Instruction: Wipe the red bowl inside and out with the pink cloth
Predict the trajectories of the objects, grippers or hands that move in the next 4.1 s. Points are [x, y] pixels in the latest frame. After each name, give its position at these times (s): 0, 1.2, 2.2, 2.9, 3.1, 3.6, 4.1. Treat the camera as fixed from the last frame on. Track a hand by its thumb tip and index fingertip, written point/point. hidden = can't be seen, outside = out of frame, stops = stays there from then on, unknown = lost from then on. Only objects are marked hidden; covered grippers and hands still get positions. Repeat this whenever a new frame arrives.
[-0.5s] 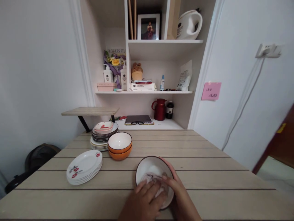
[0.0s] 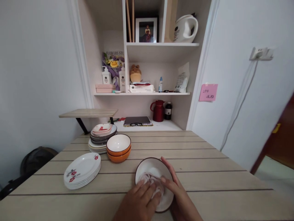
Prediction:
red bowl with white interior: [154, 181] [153, 179] [147, 177] [151, 177] [150, 178] [150, 176] [150, 174]
pink cloth: [153, 185] [154, 184] [146, 183] [152, 182] [151, 183] [149, 178] [150, 176]
left hand: [157, 203]/[161, 193] [159, 206]/[164, 193] [152, 199]/[157, 182] [159, 206]/[164, 184] [153, 206]/[162, 189] [152, 196]/[157, 188] [157, 194]/[162, 180]

